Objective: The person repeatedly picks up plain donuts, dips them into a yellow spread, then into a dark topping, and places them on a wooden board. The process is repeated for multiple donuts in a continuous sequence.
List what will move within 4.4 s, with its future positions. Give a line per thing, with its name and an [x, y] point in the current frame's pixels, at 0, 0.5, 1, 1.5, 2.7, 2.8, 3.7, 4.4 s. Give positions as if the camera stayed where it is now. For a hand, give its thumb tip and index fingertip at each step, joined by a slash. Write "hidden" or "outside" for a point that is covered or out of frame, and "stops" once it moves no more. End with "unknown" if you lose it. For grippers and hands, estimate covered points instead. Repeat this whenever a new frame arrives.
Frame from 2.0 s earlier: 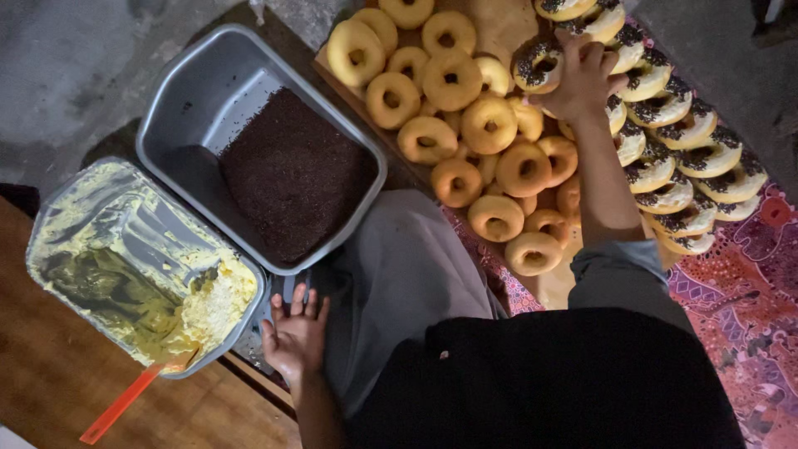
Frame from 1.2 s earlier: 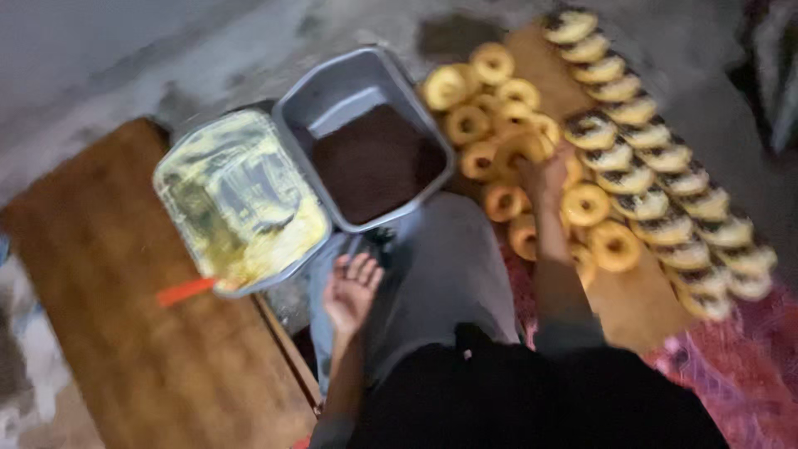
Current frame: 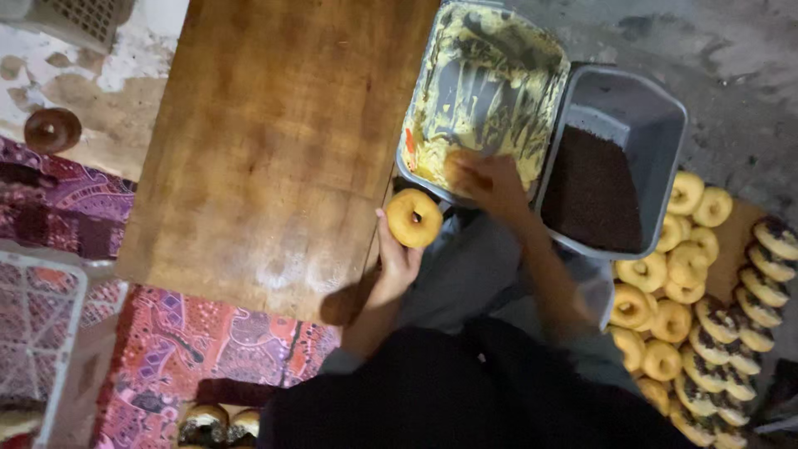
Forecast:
ring donut: [465, 170] [423, 212] [499, 224] [563, 243] [755, 343] [767, 338] [748, 314] [748, 314]
ring donut: [413, 218] [408, 214] [437, 235] [482, 247] [531, 269] [551, 279] [571, 203] [725, 320]
left hand: [378, 208]/[409, 194] [382, 202]/[414, 189] [411, 217]/[443, 211] [465, 231]/[493, 226] [543, 255]/[562, 252] [568, 264]/[586, 264] [524, 252]/[547, 263] [537, 240]/[560, 251]
right hand: [451, 190]/[450, 171] [446, 221]/[438, 193] [483, 262]/[491, 236] [530, 272]/[551, 247] [773, 366]/[783, 365] [793, 359]/outside [581, 205]/[590, 193] [762, 354]/[774, 349]

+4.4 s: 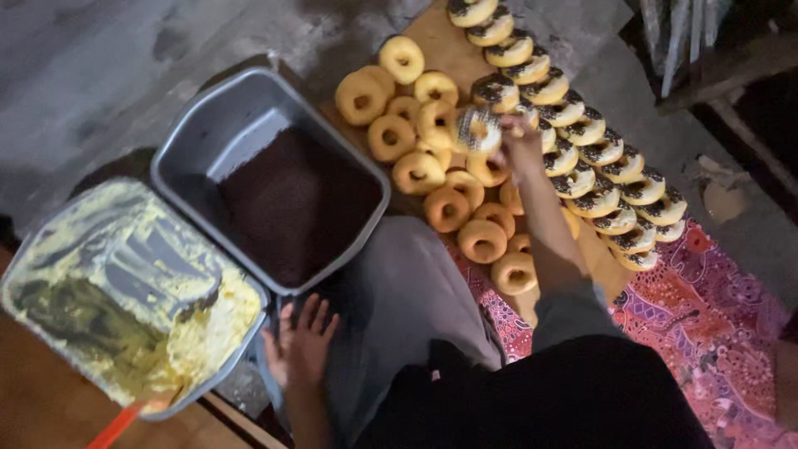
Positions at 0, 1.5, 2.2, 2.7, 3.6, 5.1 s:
ring donut: [475, 130] [486, 84] [463, 76] stops
ring donut: [438, 122] [438, 122] [556, 233] [383, 286] [173, 288] [206, 402]
ring donut: [567, 222] [567, 222] [567, 222] [308, 364] [227, 347] [174, 438]
left hand: [259, 330]/[288, 306] [260, 326]/[295, 298] [303, 333]/[309, 323] [285, 373]/[300, 344] [236, 359]/[214, 350] outside/[178, 442]
right hand: [502, 134]/[502, 120] [480, 103]/[509, 62] [556, 236]/[565, 234] [384, 279]/[387, 257] [176, 331]/[156, 329] [219, 414]/[206, 389]

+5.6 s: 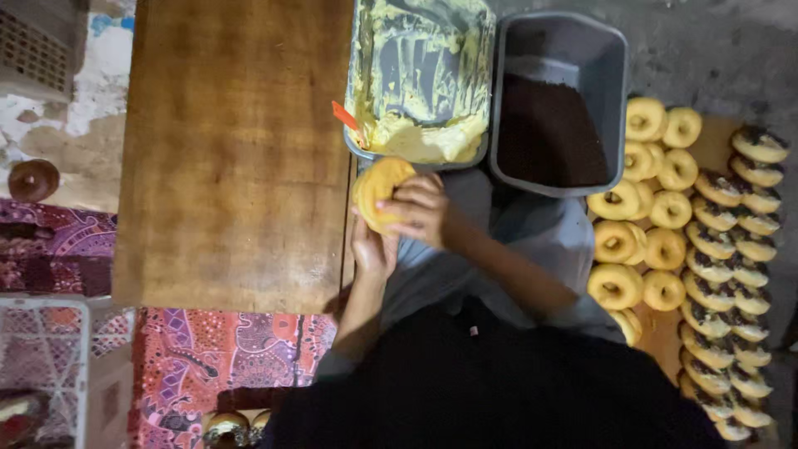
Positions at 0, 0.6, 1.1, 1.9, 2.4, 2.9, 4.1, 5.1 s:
ring donut: [390, 193] [442, 185] [546, 145] [633, 216] [761, 190] [742, 174] stops
ring donut: [369, 200] [398, 209] [434, 214] [441, 216] [521, 220] [516, 225] [752, 149] [744, 147]
ring donut: [665, 248] [665, 248] [665, 248] [665, 248] [665, 248] [665, 248] [665, 248] [707, 267]
left hand: [352, 211]/[375, 188] [377, 209]/[397, 191] [425, 201]/[446, 189] [452, 211]/[468, 197] [562, 202]/[580, 197] [502, 218]/[509, 215] [417, 191]/[443, 187] [412, 250]/[436, 242]
right hand: [404, 217]/[398, 197] [435, 220]/[439, 191] [551, 148]/[555, 124] [684, 239]/[683, 224] [787, 208]/outside [583, 176]/[581, 170] outside [727, 256]/[761, 281]

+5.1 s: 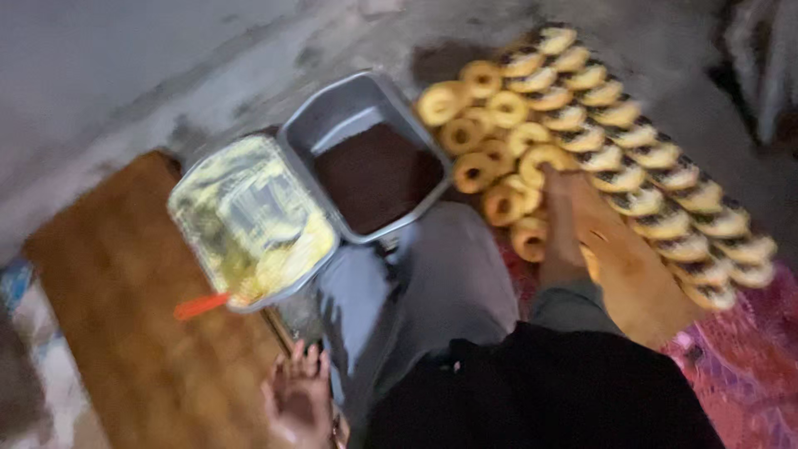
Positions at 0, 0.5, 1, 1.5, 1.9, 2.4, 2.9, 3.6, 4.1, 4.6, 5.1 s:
ring donut: [545, 166] [309, 266] [243, 264] [245, 255] [239, 272] [245, 277] [236, 274] [307, 266] [327, 154] [402, 178] [636, 290]
ring donut: hidden [334, 309] [287, 325] [315, 293] [300, 312] [283, 307] [284, 297] [311, 258] [308, 252] [283, 271] [339, 232]
left hand: [262, 387]/[278, 361] [296, 326]/[287, 316] [223, 353]/[233, 338] [250, 334]/[259, 304] [235, 351]/[245, 322] [228, 347]/[235, 317] [233, 332]/[244, 303] [269, 287]/[289, 260] [255, 264]/[272, 240] [249, 283]/[258, 251] [338, 234]/[354, 211]
right hand: [540, 152]/[580, 147] [302, 245]/[297, 246] [244, 268]/[236, 259] [245, 276]/[239, 256] [246, 300]/[231, 290] [238, 304]/[221, 291] [240, 317]/[216, 294] [305, 286]/[297, 259] [323, 166]/[318, 153] [432, 167]/[414, 160] [670, 300]/[665, 292]

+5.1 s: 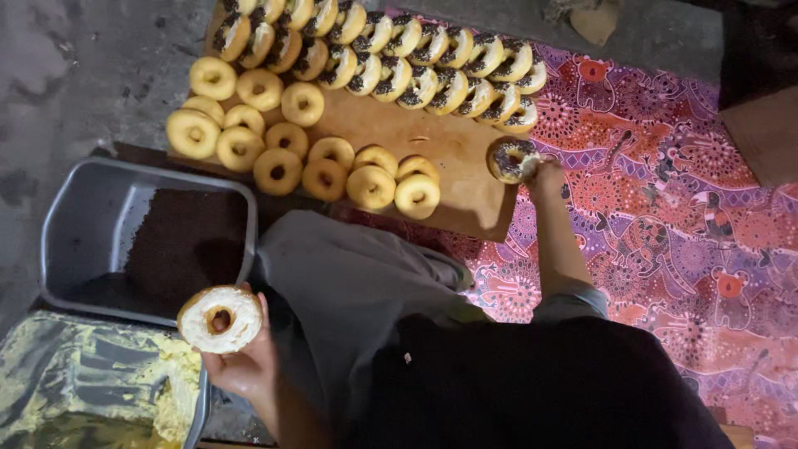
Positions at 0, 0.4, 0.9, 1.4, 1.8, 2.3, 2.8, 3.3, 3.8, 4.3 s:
ring donut: [219, 319] [245, 328] [177, 242] [227, 256] [426, 165] [489, 146] [501, 162] stops
ring donut: [416, 196] [416, 196] [416, 196] [416, 196] [416, 196] [416, 196] [431, 172] [237, 313] [137, 448] outside
ring donut: [419, 171] [419, 171] [419, 171] [419, 171] [419, 171] [419, 171] [352, 238] [292, 298] [248, 419] [247, 396]
left hand: [200, 340]/[205, 300] [222, 354]/[231, 319] outside/[174, 437] outside/[159, 437] [120, 414]/[140, 382] [117, 438]/[139, 406] outside/[169, 422] [211, 386]/[206, 358] outside outside
right hand: [540, 151]/[532, 146] [518, 115]/[507, 120] [185, 249]/[180, 247] [232, 228]/[232, 234] [456, 166]/[455, 152] [503, 141]/[504, 122] [438, 181]/[454, 161] [245, 324]/[228, 311] outside outside

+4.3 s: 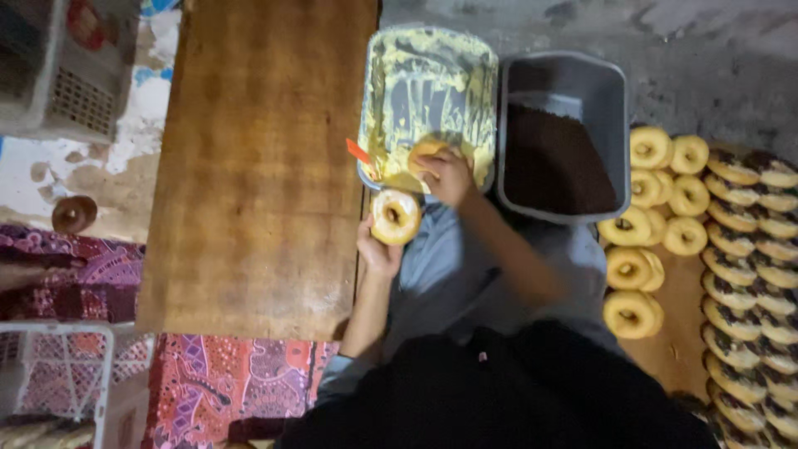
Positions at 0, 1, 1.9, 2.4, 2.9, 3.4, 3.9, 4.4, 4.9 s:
ring donut: [430, 158] [484, 221] [542, 163] [592, 233] [721, 414] [709, 425] stops
ring donut: [394, 217] [470, 218] [482, 233] [518, 235] [615, 272] [562, 280] [574, 186] [740, 378] [781, 405]
ring donut: [628, 314] [628, 314] [628, 314] [628, 314] [628, 314] [628, 314] [628, 314] [628, 314] [638, 329]
left hand: [370, 212]/[386, 196] [462, 227]/[463, 223] [452, 220]/[475, 210] [483, 240]/[497, 220] [553, 244]/[576, 236] [515, 252]/[533, 260] [447, 221]/[476, 226] [439, 214]/[457, 217] [453, 221]/[476, 219]
right hand: [422, 177]/[414, 157] [485, 224]/[495, 201] [546, 164]/[547, 149] [637, 241]/[631, 226] [755, 445]/[763, 444] [571, 271]/[549, 258] [552, 187]/[549, 182] [729, 398]/[737, 393] [671, 345]/[692, 346]

